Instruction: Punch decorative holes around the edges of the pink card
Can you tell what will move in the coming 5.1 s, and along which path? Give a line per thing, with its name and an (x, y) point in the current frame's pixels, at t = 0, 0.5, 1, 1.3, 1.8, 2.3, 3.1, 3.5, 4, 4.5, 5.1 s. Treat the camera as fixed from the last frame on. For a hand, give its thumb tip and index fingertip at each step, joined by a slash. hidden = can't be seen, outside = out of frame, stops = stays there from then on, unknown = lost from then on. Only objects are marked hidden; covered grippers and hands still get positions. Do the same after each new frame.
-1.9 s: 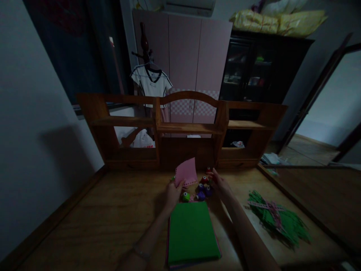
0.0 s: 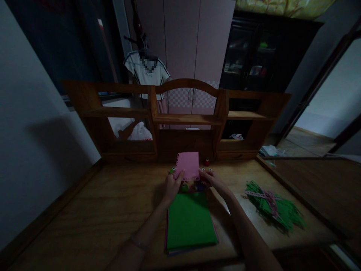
red craft punch: (201, 175) (201, 176) (201, 176) (202, 176) (202, 176) (203, 176) (205, 176) (206, 176) (204, 177) (201, 184) (200, 183)
right hand: (201, 171)/(202, 179) (201, 171)/(200, 178) (202, 171)/(201, 178) (201, 172)/(201, 179) (199, 173)/(203, 181) (201, 172)/(203, 179) (205, 169)/(207, 179) (205, 168)/(207, 179) (203, 170)/(206, 180) (199, 177)/(203, 186) (198, 177)/(201, 187)

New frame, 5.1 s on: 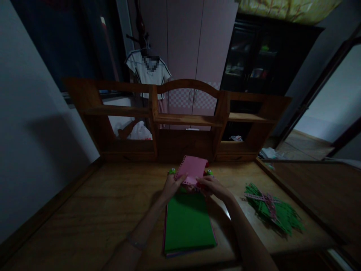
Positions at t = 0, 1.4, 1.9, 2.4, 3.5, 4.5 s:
pink card: (192, 170) (191, 170) (187, 167) (190, 163) (188, 161) (191, 160)
left hand: (188, 175)/(188, 175) (187, 174)/(187, 174) (183, 171)/(185, 174) (191, 176)/(191, 183) (184, 172)/(184, 179) (188, 174)/(188, 174)

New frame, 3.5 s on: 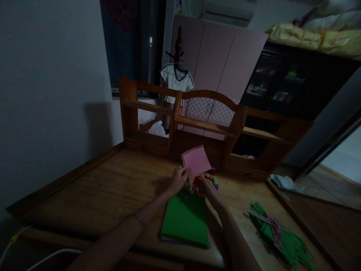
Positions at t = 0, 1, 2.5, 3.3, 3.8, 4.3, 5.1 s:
pink card: (196, 160) (200, 160) (193, 158) stops
green craft punch: (187, 186) (187, 186) (187, 186) (187, 183) (202, 172) stops
left hand: (191, 170)/(190, 177) (194, 172)/(194, 174) (188, 168)/(188, 172) (190, 169)/(189, 170) stops
right hand: (201, 175)/(196, 187) (202, 175)/(195, 185) (194, 183)/(195, 178) (189, 186)/(188, 182) (202, 176)/(202, 172) (200, 177)/(202, 172) (200, 177)/(201, 172)

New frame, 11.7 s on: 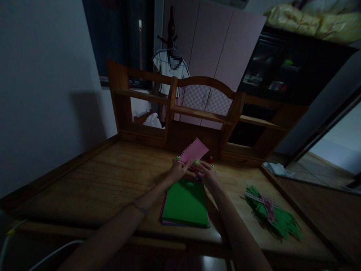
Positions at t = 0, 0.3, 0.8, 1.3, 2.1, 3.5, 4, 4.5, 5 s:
pink card: (194, 152) (195, 154) (196, 156) (196, 157) (191, 153) (186, 150) stops
green craft punch: (196, 163) (196, 164) hidden hidden hidden (197, 166) (202, 164) stops
right hand: (198, 165)/(197, 162) (197, 165)/(196, 163) (197, 164)/(195, 165) (198, 164)/(196, 165) (196, 165)/(195, 167) (198, 163)/(196, 164) (209, 157)/(199, 164) (209, 159)/(201, 170) (209, 159)/(201, 169)

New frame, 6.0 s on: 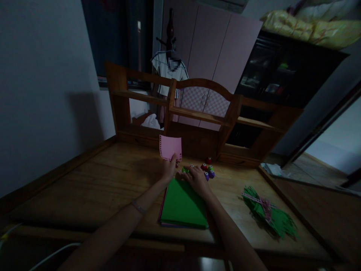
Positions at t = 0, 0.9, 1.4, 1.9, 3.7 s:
pink card: (171, 148) (177, 148) (179, 148) (179, 148) (185, 151)
green craft punch: (211, 169) (212, 169) (213, 169) hidden (195, 162)
left hand: (176, 154)/(179, 161) (180, 156)/(181, 165) (182, 157)/(183, 165) (182, 157)/(182, 165) (187, 159)/(187, 159)
right hand: (185, 175)/(184, 168) (213, 167)/(217, 162) (210, 169)/(210, 167) unknown

